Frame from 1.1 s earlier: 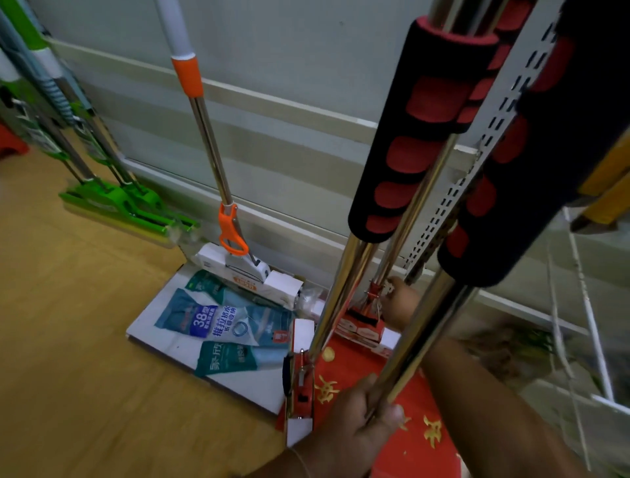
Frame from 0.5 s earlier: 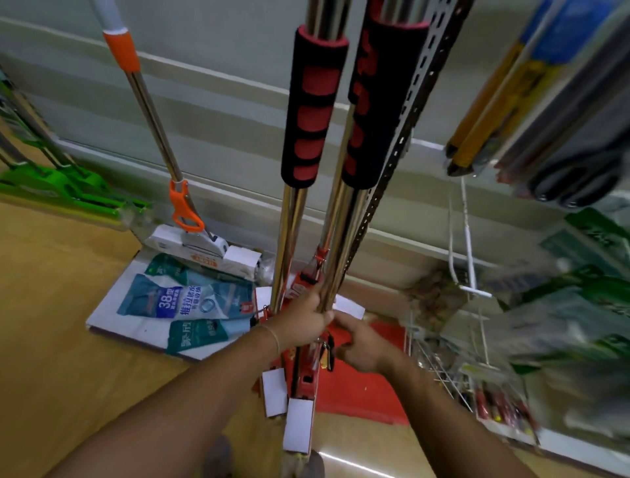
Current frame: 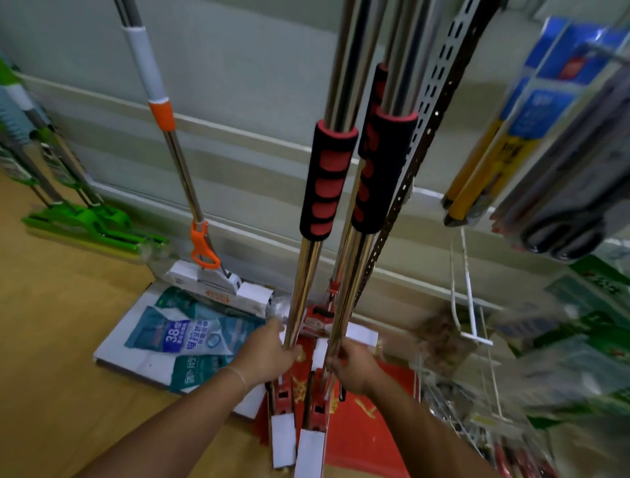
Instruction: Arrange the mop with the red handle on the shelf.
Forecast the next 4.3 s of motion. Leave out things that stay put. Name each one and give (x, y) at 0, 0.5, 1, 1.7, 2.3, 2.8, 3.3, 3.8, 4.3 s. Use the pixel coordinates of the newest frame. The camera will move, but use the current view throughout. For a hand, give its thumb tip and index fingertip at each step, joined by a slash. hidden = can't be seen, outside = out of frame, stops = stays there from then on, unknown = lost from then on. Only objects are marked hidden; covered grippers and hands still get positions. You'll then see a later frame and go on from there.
steel mop with red and black foam grip: (359, 251) (361, 258) (357, 253) (382, 241) (374, 222) (356, 216) stops
steel mop with red and black foam grip: (309, 256) (307, 269) (309, 284) (286, 272) (278, 261) (292, 265) (310, 266) (341, 263) (345, 257)
left hand: (301, 345)/(290, 338) (297, 341)/(310, 331) (308, 366)/(301, 372) (273, 359)/(265, 364) (264, 340)/(257, 346) (283, 339)/(274, 345) (293, 353)/(294, 350) (329, 347)/(324, 341) (337, 330)/(335, 319)
right hand: (329, 357)/(328, 349) (330, 367)/(321, 353) (326, 378)/(322, 359) (333, 365)/(336, 347) (314, 328)/(331, 324) (300, 311)/(313, 310) (318, 365)/(320, 348) (311, 382)/(316, 364) (327, 351)/(324, 350)

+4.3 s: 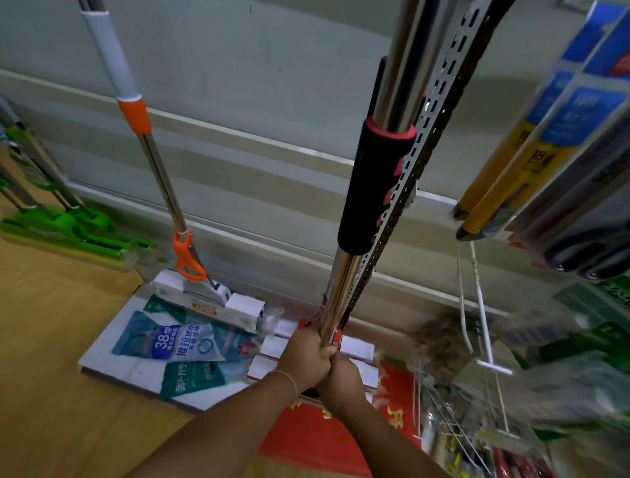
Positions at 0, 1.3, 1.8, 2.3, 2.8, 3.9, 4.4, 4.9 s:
steel mop with red and black foam grip: (345, 268) (361, 234) (352, 234) (354, 235) (359, 225) (351, 223) (340, 227) (324, 233)
left hand: (335, 344)/(333, 332) (365, 263)/(347, 257) (385, 251)/(363, 196) (367, 265)/(349, 215) (350, 256)/(348, 229) (316, 260)/(311, 229) (263, 217)/(264, 182) (226, 89)/(237, 61)
right hand: (325, 365)/(322, 364) (315, 305)/(318, 292) (318, 309)/(321, 276) (315, 302)/(321, 280) (328, 297)/(331, 282) (327, 271)/(343, 254) (331, 243)/(362, 219) (348, 175)/(404, 149)

